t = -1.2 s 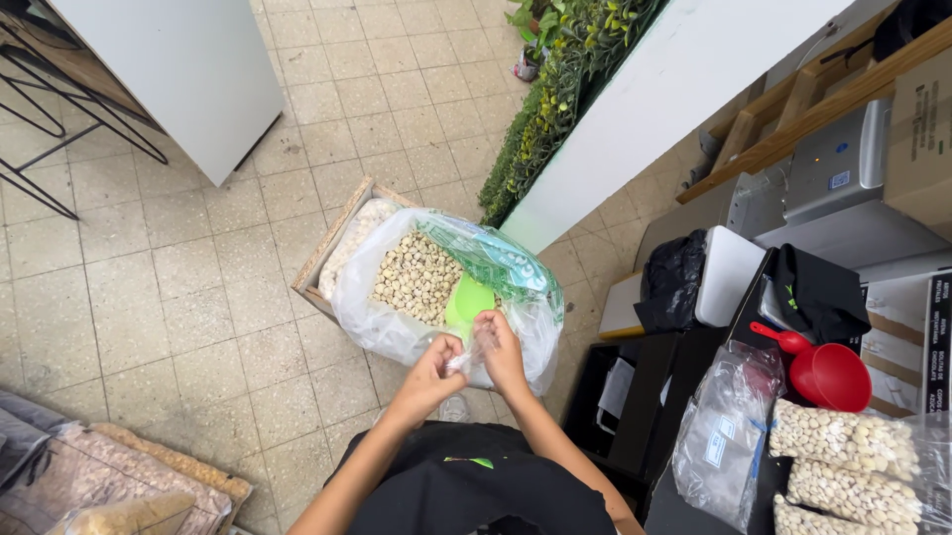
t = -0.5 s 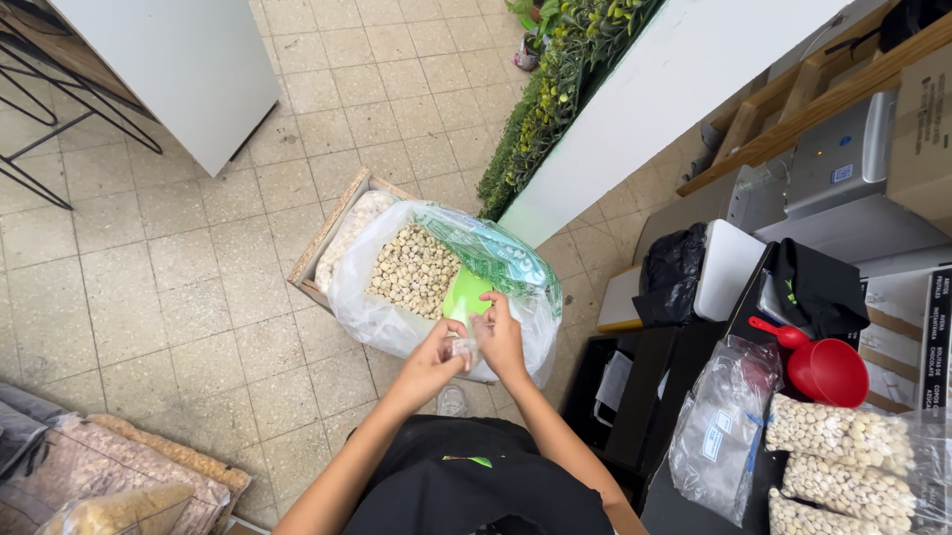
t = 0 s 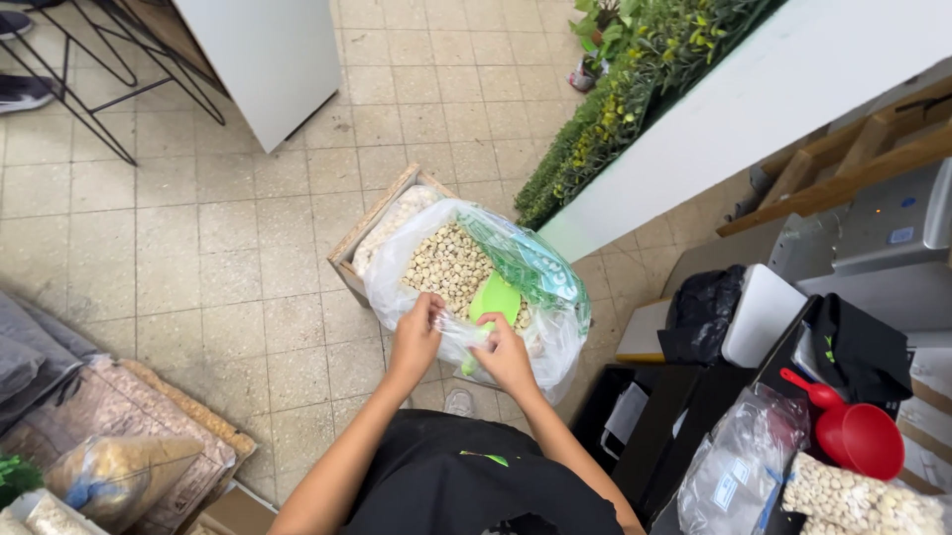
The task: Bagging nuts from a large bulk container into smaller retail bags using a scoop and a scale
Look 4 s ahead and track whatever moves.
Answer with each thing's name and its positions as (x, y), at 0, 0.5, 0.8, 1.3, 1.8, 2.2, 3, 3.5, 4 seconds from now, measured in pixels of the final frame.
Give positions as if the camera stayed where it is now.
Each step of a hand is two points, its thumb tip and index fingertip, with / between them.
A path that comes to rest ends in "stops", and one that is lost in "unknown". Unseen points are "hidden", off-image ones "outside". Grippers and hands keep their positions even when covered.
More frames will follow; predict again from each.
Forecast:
left hand: (438, 320)/(442, 308) (428, 323)/(429, 313) (452, 337)/(453, 315) (434, 319)/(435, 308) (476, 353)/(484, 333) (425, 326)/(433, 312) (440, 325)/(436, 307) (457, 336)/(473, 326) (438, 318)/(440, 311)
right hand: (472, 351)/(478, 325) (473, 355)/(470, 330) (476, 328)/(482, 312) (470, 358)/(474, 332) (491, 324)/(489, 314) (483, 347)/(475, 334) (444, 364)/(447, 332) (439, 365)/(457, 354) (436, 363)/(446, 362)

